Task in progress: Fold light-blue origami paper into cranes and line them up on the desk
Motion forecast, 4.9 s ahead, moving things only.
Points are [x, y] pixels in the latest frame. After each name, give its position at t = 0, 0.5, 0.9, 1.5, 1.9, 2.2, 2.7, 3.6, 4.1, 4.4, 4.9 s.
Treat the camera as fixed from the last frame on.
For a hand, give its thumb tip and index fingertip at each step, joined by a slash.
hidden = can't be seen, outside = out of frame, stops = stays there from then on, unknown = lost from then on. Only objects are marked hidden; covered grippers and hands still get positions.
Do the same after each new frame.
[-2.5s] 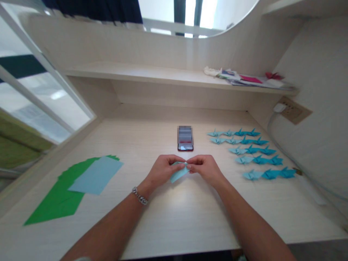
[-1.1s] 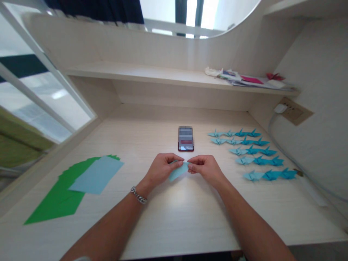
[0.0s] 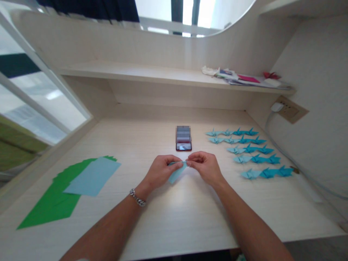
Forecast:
right hand: [187, 164]/[189, 159] [187, 162]/[186, 162] [186, 163]/[185, 163] [188, 160]/[187, 160] [187, 162]/[187, 161] [186, 163]/[186, 162] [185, 165]/[184, 168] [186, 162]/[184, 165] [186, 163]/[185, 166] [185, 163]/[185, 169] [184, 166]/[184, 170]

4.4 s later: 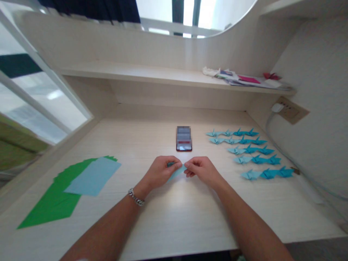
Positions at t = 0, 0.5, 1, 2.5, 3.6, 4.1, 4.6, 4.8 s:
folded light-blue origami paper: [177, 172] [176, 174] [179, 169] [181, 180] [181, 159] [183, 158] [181, 166] [181, 162]
left hand: [182, 164]/[182, 169] [183, 165]/[182, 171] [178, 158]/[179, 162] [179, 171]/[180, 174] [182, 161]/[181, 156] [180, 158]/[181, 160] [179, 161]/[181, 160] [179, 158]/[182, 156]
right hand: [185, 163]/[185, 169] [184, 166]/[184, 170] [189, 163]/[189, 167] [192, 167]/[192, 171] [183, 156]/[185, 158] [181, 160]/[181, 159] [185, 161]/[187, 163] [187, 159]/[188, 160]

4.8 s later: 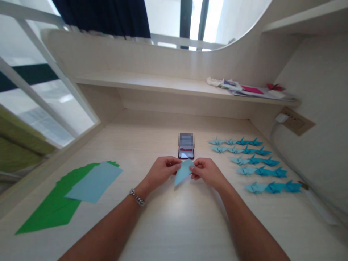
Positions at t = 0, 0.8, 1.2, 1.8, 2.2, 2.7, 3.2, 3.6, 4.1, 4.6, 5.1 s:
folded light-blue origami paper: [183, 171] [183, 179] [183, 182] [181, 180] [182, 179] stops
left hand: [182, 166]/[184, 165] [181, 171]/[184, 170] [183, 173]/[185, 169] [184, 171]/[183, 166] stops
right hand: [189, 168]/[190, 169] [193, 169]/[187, 170] [187, 175]/[185, 172] [186, 173]/[185, 172] [186, 174]/[185, 171] [185, 175]/[185, 170] [187, 174]/[187, 168] stops

